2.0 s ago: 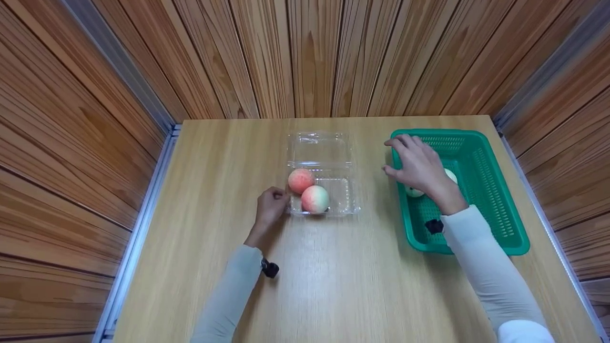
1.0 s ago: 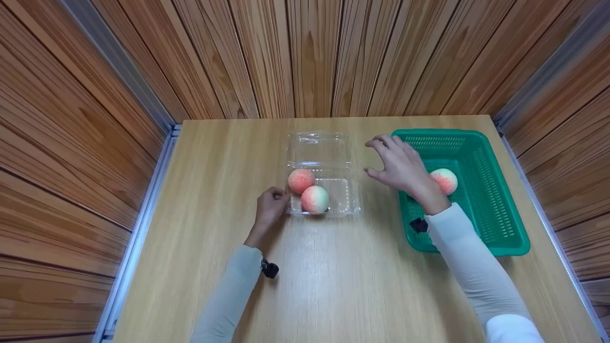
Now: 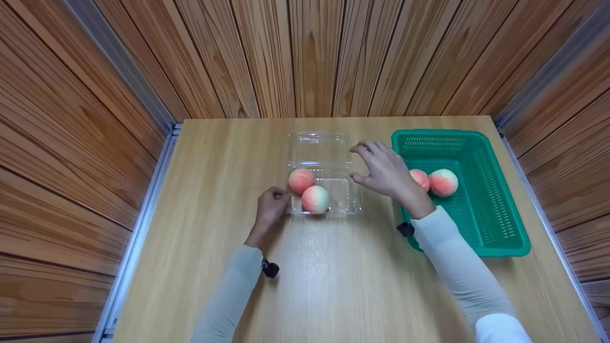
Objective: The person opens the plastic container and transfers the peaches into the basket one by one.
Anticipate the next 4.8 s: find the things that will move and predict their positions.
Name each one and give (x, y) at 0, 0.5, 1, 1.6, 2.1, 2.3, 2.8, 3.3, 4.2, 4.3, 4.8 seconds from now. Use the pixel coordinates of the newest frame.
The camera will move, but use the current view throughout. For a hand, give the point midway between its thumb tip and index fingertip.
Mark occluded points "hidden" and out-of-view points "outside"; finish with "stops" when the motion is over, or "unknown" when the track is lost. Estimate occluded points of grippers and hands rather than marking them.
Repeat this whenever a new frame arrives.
right hand: (355, 165) (345, 171) (335, 180) (324, 186) (318, 191) (317, 192) (315, 194) stops

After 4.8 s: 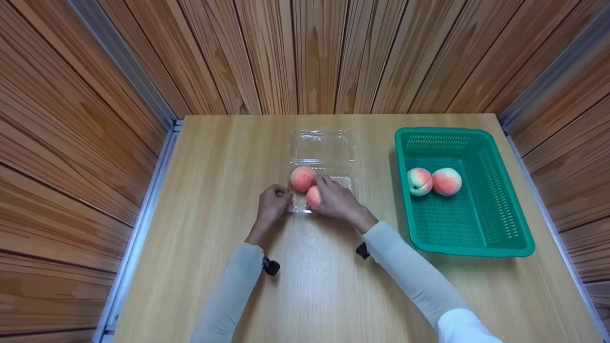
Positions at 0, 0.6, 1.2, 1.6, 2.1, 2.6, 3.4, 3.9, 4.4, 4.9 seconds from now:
pink and pale green peach: (317, 197) (319, 196) (320, 196) (321, 195) (323, 193) (325, 192) (327, 189) (327, 185) (328, 183) (330, 179)
right hand: (314, 191) (317, 191) (318, 191) (320, 192) (320, 191) (322, 191) (324, 189) (324, 187) (325, 184) (326, 180)

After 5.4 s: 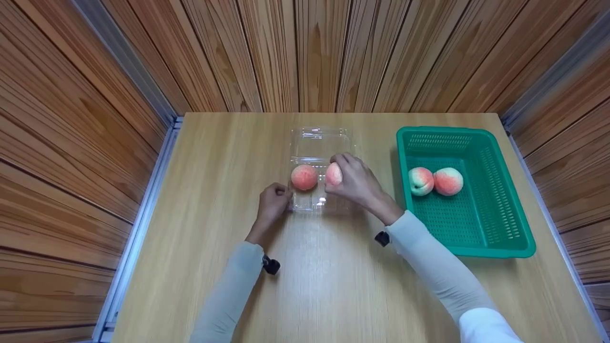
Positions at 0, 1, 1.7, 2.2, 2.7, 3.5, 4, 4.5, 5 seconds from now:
pink and pale green peach: (335, 173) (355, 167) (372, 160) (383, 157) (392, 157) (402, 153) (410, 148) (418, 145) (422, 145)
right hand: (333, 175) (352, 167) (369, 160) (381, 157) (390, 156) (399, 152) (409, 147) (416, 144) (422, 143)

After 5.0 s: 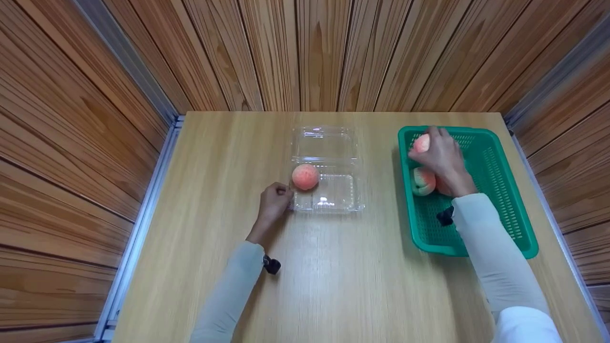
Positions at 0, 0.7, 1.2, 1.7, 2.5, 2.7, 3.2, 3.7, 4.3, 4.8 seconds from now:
pink and pale green peach: (424, 145) (430, 147) (429, 147) (430, 149) (427, 153) (427, 155) stops

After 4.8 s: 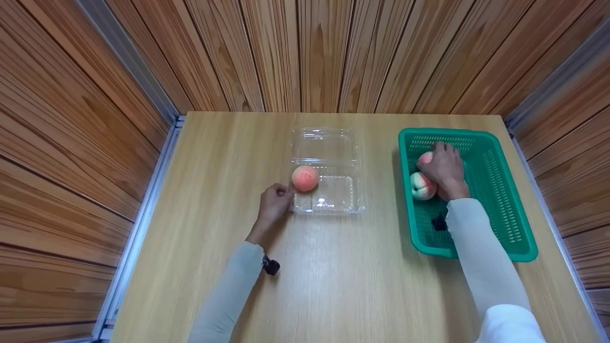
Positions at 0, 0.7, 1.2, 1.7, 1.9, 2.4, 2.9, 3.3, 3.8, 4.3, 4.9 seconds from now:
right hand: (432, 153) (430, 152) (427, 152) (422, 150) (420, 150) (415, 148) (409, 147) (403, 145) (394, 145) (384, 146) (372, 147)

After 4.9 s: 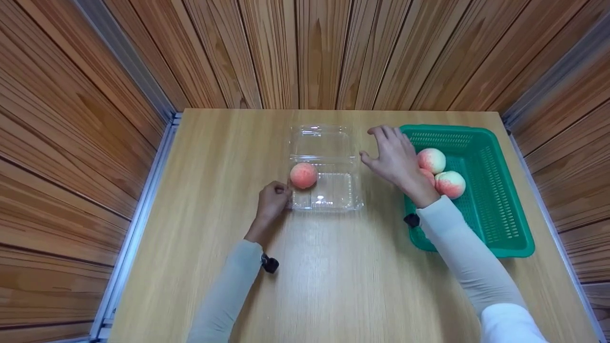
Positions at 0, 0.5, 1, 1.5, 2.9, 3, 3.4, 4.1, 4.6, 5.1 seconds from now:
right hand: (370, 144) (357, 148) (349, 150) (335, 153) (312, 166) (311, 167) (305, 172) (306, 176) (302, 179) (302, 185)

